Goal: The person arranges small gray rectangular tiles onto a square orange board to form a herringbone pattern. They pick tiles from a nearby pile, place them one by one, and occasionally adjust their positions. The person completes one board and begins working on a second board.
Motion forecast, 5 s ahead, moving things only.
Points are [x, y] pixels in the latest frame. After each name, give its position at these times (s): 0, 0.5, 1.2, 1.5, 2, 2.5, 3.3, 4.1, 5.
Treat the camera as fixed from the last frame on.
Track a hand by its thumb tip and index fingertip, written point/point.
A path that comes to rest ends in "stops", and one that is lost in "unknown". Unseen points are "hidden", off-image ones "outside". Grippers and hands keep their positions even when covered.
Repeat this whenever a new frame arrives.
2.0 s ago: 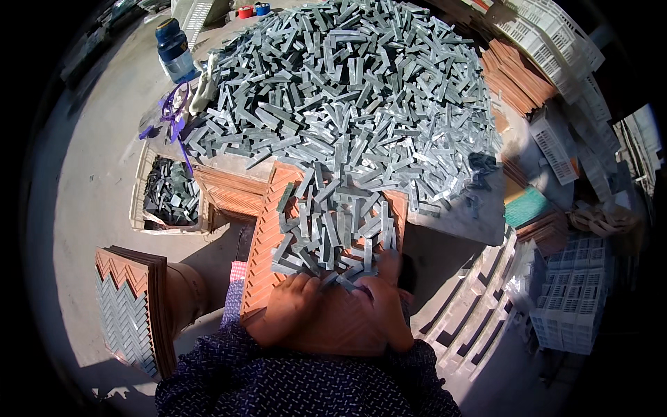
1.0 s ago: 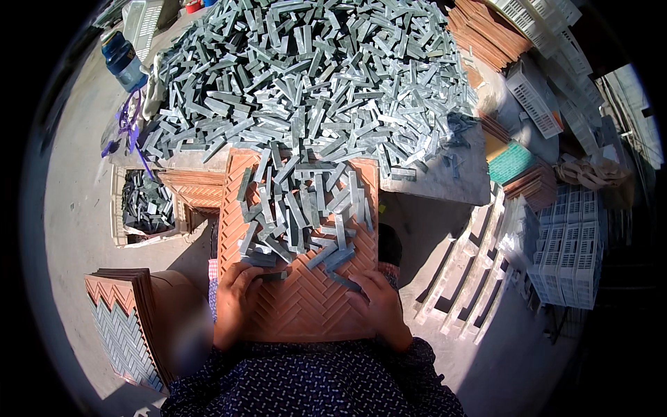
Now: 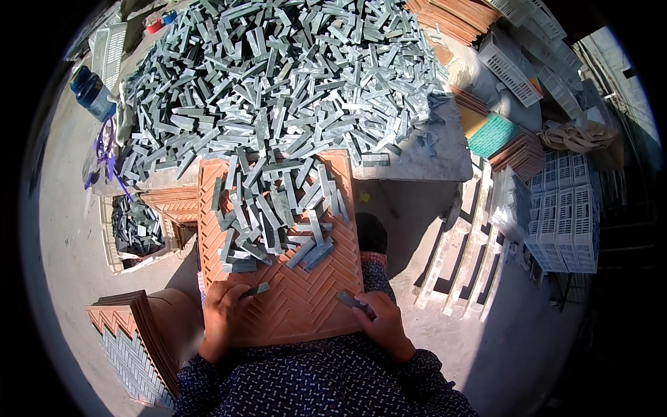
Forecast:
gray rectangular tile: [255, 290] [308, 308] [327, 298] [326, 297] [324, 303] stops
blue-gray rectangular tile: [318, 253] [318, 253] [318, 253] [318, 253] [321, 255] [342, 279] [347, 285] hidden hidden
gray rectangular tile: [300, 253] [300, 253] [300, 253] [300, 253] [300, 253] [302, 241] [320, 283] hidden hidden
left hand: [247, 299]/[245, 286] [302, 321]/[301, 304] [318, 315]/[317, 300] [323, 315]/[319, 306] [306, 283]/[302, 271] [313, 263]/[310, 248] [315, 299]/[310, 291] [330, 301]/[325, 283] [319, 298]/[321, 276]
right hand: [356, 309]/[359, 297] [350, 301]/[351, 290] [358, 293]/[359, 283] [355, 285]/[356, 277] [334, 258]/[335, 252] [349, 284]/[348, 273] [354, 292]/[356, 280] [338, 278]/[334, 274] [333, 278]/[330, 272]

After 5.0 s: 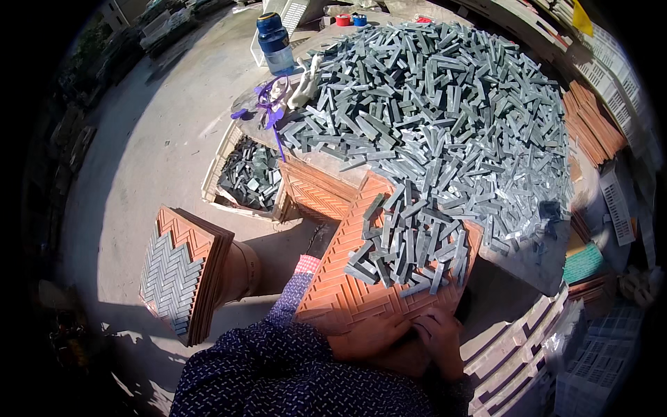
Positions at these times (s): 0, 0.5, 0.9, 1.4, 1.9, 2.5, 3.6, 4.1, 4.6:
gray rectangular tile: [437, 278] [437, 278] [437, 278] [446, 298] [435, 328] [435, 322] [425, 318] [433, 329] [433, 329]
gray rectangular tile: [414, 290] [414, 290] [414, 290] [419, 288] [409, 311] [409, 314] [402, 323] [414, 322] [414, 322]
left hand: [397, 335]/[410, 318] [376, 343]/[396, 330] [385, 331]/[395, 321] [396, 304]/[403, 289] [390, 319]/[396, 310] [388, 321]/[393, 313] [391, 330]/[400, 318] [391, 333]/[412, 319] [383, 335]/[405, 325]
right hand: [420, 325]/[422, 320] [444, 333]/[447, 329] [434, 307]/[441, 301] [444, 309]/[444, 299] [437, 339]/[441, 328] [431, 333]/[437, 322] [417, 322]/[418, 317] [446, 326]/[450, 319] [444, 330]/[447, 323]

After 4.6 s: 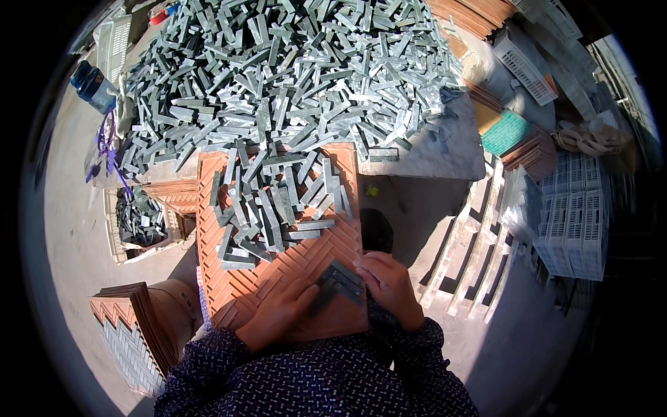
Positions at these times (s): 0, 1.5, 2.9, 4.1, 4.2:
dark gray rectangular tile: hidden [307, 222] [347, 271] stops
greenish-gray rectangular tile: hidden [298, 283] [268, 273] stops
left hand: [304, 307]/[318, 286] [287, 294]/[291, 282] [295, 308]/[306, 288] [288, 298]/[295, 284] [290, 299]/[297, 284]
right hand: [361, 270]/[359, 262] [320, 238]/[317, 221] [358, 281]/[357, 269] [360, 271]/[358, 261] [360, 271]/[358, 261]

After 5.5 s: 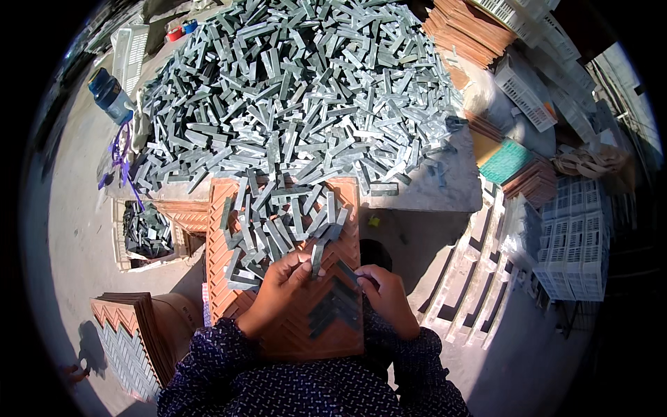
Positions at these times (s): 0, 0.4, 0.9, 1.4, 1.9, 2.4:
gray rectangular tile: [317, 257] [308, 279] [323, 289] [326, 289] [327, 289] hidden
light gray rectangular tile: hidden hidden hidden hidden [347, 229] [334, 299]
left hand: [310, 268]/[319, 262] [303, 291]/[306, 280] [316, 305]/[319, 285] [311, 306]/[322, 284] [314, 309]/[319, 286] [308, 304]/[319, 286]
right hand: [361, 278]/[359, 270] [362, 289]/[360, 283] [353, 282]/[352, 275] [349, 273]/[349, 266] [350, 242]/[355, 231] [339, 295]/[329, 292]

